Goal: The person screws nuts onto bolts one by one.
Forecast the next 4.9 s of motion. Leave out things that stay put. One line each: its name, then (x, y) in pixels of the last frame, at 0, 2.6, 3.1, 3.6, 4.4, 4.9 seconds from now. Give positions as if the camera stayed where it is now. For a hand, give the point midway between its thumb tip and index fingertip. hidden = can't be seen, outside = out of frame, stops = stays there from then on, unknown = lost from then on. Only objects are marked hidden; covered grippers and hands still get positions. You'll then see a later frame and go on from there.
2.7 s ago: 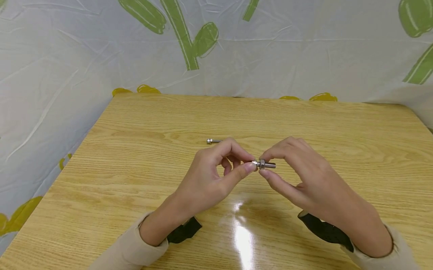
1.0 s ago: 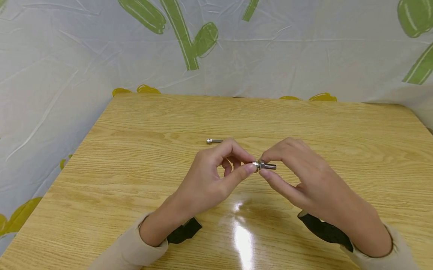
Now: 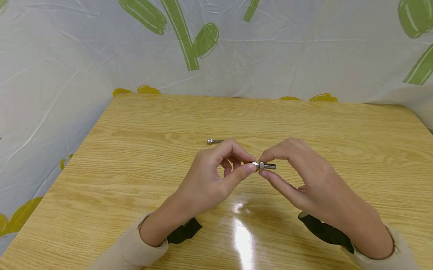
silver bolt: (267, 166) (257, 168) (267, 168) (267, 168) hidden hidden

